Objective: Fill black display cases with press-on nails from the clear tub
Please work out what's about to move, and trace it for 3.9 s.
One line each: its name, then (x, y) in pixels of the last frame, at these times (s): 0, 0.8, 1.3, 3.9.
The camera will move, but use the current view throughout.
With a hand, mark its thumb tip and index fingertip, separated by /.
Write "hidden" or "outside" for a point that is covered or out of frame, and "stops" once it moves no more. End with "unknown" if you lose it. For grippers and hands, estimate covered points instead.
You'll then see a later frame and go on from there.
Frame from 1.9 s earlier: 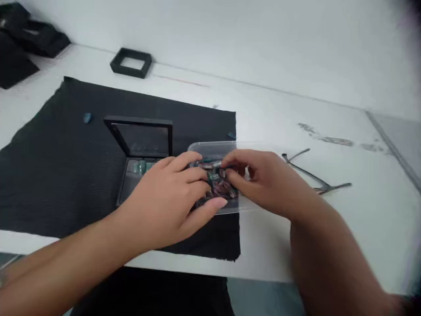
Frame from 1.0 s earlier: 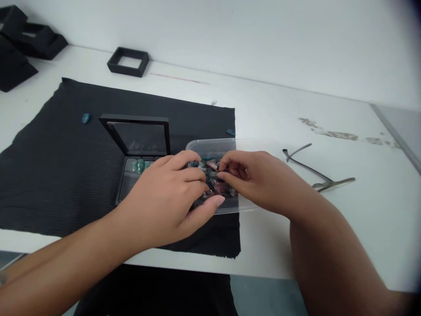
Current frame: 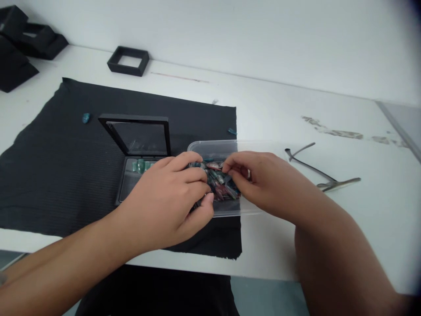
pale pink press-on nail: hidden (247, 163) (233, 161) hidden
left hand: (211, 194)/(208, 195) (214, 196)/(208, 199) (215, 198)/(208, 199) (214, 280)/(208, 268)
right hand: (236, 174)/(227, 178) (240, 161)/(243, 159) (239, 162)/(234, 166) unknown

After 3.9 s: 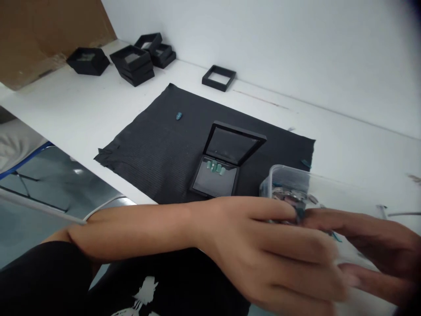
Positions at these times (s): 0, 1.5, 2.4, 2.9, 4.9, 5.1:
left hand: (317, 291)/(283, 280) (222, 182)/(216, 167) (233, 188)/(248, 184) (295, 259)/(282, 228) (276, 235)/(279, 225) (275, 233)/(277, 226)

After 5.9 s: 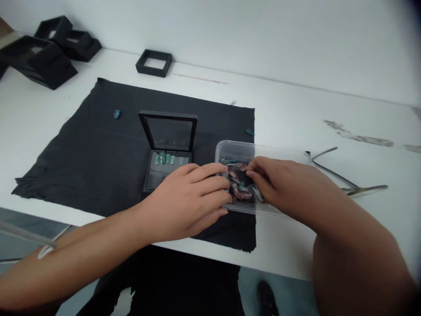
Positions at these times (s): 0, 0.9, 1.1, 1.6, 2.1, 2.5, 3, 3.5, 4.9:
slim green press-on nail: hidden hidden hidden (256, 183) (253, 227) (240, 226) (222, 224) (203, 221) (154, 175)
left hand: (226, 208)/(228, 200) (228, 211)/(230, 201) (227, 212)/(230, 202) (229, 213)/(231, 203) (247, 227)/(244, 199) (243, 248)/(246, 252) (244, 260)/(238, 268) (199, 225)/(198, 233) (151, 180)/(155, 174)
right hand: (251, 172)/(253, 178) (245, 189)/(248, 185) (243, 189)/(250, 191) (252, 181)/(262, 184) (247, 234)/(259, 230) (250, 256)/(255, 253) (241, 260)/(252, 258) (245, 207)/(249, 203) (240, 176)/(243, 173)

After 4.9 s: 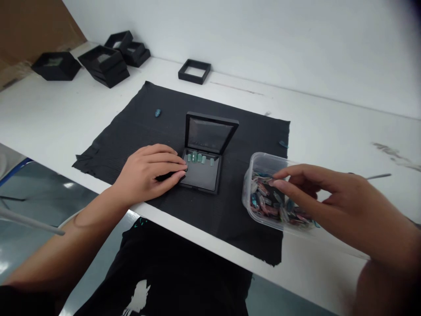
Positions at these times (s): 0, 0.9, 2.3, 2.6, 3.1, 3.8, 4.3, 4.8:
left hand: (183, 174)/(187, 168) (184, 173)/(188, 165) (262, 222)/(261, 207) (268, 229)/(248, 211) (268, 231)/(249, 213) (263, 224)/(247, 211) (263, 225)/(251, 213) (261, 223)/(251, 213)
right hand: (274, 184)/(274, 183) (275, 185)/(274, 183) (288, 189)/(282, 187) (308, 190)/(294, 184) (291, 205)/(274, 190) (290, 198)/(287, 201) (280, 201)/(271, 193) (283, 196)/(277, 197)

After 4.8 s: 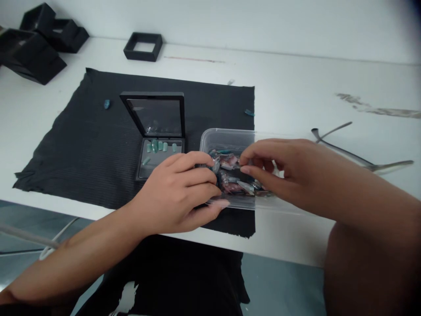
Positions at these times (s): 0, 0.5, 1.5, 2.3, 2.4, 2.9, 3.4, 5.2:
clear plastic tub of press-on nails: (260, 171) (257, 171) (249, 170) (249, 170) (249, 170) (249, 170) (249, 170) (253, 176)
silver glitter press-on nail: (238, 165) (256, 139) (232, 197) (189, 188) (191, 186) hidden hidden hidden
translucent grey press-on nail: hidden hidden hidden (246, 159) (248, 157) (269, 166) (265, 143) hidden
left hand: (226, 202)/(217, 194) (222, 200)/(219, 195) (232, 203)/(228, 195) (191, 193)/(186, 193) (192, 190)/(187, 190) (217, 195)/(206, 200) (219, 192)/(214, 193) (223, 203)/(207, 196)
right hand: (247, 168)/(244, 171) (255, 157)/(261, 153) (241, 209)/(240, 205) (246, 174)/(250, 172) (249, 170)/(254, 172) (268, 175)/(266, 179) (263, 147)/(267, 158) (243, 191)/(243, 192)

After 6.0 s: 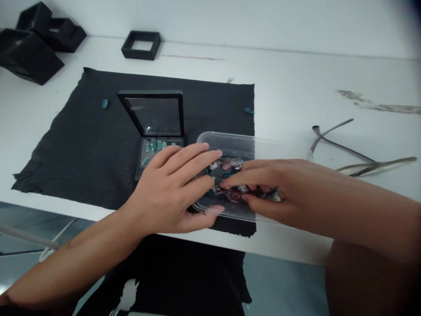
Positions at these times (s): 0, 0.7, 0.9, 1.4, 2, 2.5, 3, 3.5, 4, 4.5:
left hand: (221, 203)/(210, 187) (222, 206)/(203, 201) (223, 209)/(204, 201) (225, 222)/(220, 211) (227, 222)/(219, 213) (229, 227)/(223, 212) (230, 227)/(224, 212) (228, 222)/(223, 210) (229, 225)/(223, 211) (231, 225)/(224, 208)
right hand: (241, 196)/(227, 198) (242, 199)/(246, 205) (247, 198)/(246, 200) (239, 197)/(238, 195) (239, 199)/(237, 198) (237, 187)/(226, 187) (240, 195)/(229, 197) (236, 191)/(234, 189) (236, 182)/(242, 182) (233, 178)/(249, 179)

